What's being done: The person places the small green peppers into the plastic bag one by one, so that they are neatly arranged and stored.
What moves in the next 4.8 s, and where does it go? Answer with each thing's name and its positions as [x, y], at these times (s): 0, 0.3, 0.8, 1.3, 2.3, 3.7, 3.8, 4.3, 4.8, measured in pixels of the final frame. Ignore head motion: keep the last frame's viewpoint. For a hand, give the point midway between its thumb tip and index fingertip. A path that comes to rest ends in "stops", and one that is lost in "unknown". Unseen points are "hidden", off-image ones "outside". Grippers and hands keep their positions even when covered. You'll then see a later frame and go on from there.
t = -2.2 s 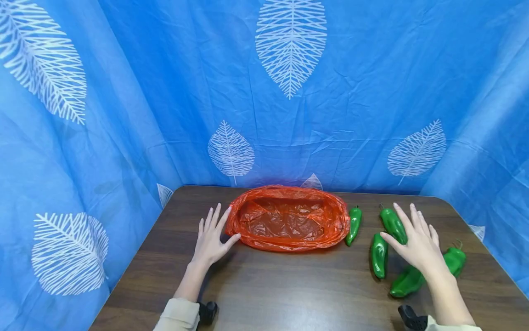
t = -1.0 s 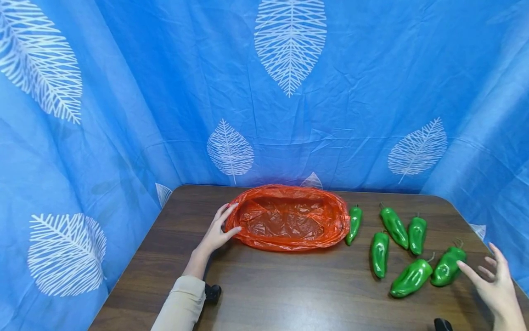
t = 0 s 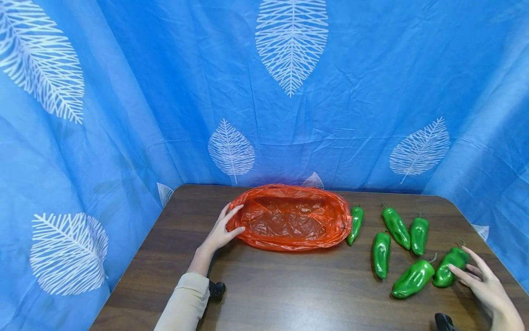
green pepper: [450, 267] [450, 267] [448, 266] [449, 264] [419, 239] [315, 224] [310, 223] [288, 225] [274, 224]

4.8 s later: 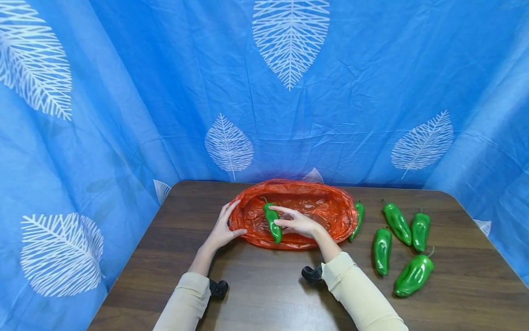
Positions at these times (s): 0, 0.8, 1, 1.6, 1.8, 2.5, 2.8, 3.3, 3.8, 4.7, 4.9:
green pepper: [273, 222] [261, 217] [259, 216] stops
right hand: [274, 216] [260, 210] [259, 209] [257, 210] [256, 211] [257, 211] [260, 209] [273, 204] [292, 204] [342, 213] [353, 216]

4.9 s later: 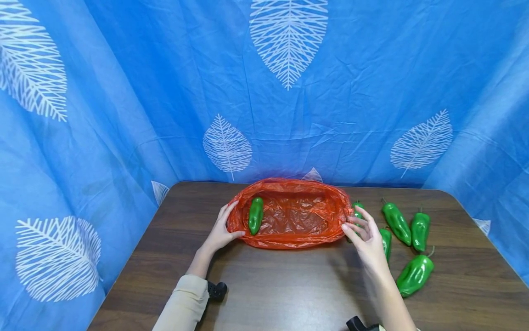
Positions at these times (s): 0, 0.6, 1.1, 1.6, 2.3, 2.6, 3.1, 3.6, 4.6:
green pepper: [415, 276] [415, 276] [415, 276] [415, 276] [415, 276] [413, 274] [410, 274] [414, 271] [372, 238]
right hand: [353, 216] [386, 229] [416, 241] [439, 257] [428, 259] [419, 261] [414, 261] [416, 262] [377, 231]

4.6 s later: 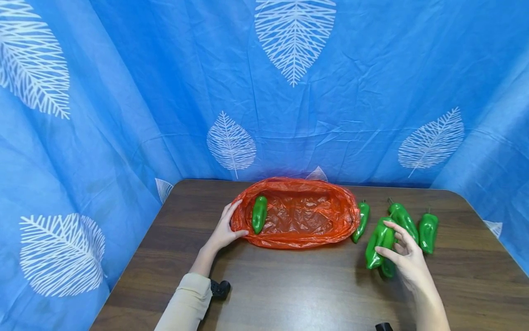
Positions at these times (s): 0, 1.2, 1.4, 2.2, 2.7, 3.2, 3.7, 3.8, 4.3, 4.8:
green pepper: [380, 244] [311, 228] [302, 226] [280, 222] [274, 215] stops
right hand: [383, 233] [311, 222] [303, 220] [279, 216] [273, 210] stops

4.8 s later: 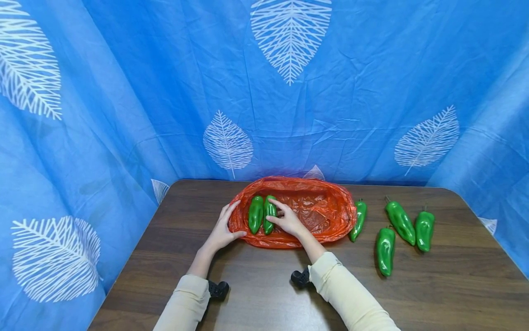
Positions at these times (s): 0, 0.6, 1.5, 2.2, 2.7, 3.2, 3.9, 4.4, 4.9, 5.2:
right hand: [269, 209] [281, 206] [350, 196] [415, 211] [441, 220] [441, 221] [429, 217] unknown

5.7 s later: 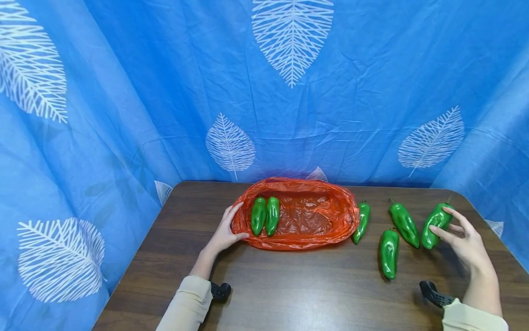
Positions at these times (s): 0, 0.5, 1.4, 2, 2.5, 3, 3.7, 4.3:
green pepper: [436, 225] [414, 213] [348, 212] [314, 218] [297, 221] [291, 222] [287, 218] [286, 216]
right hand: [441, 215] [420, 204] [349, 202] [313, 210] [296, 214] [289, 216] [285, 211] [283, 209]

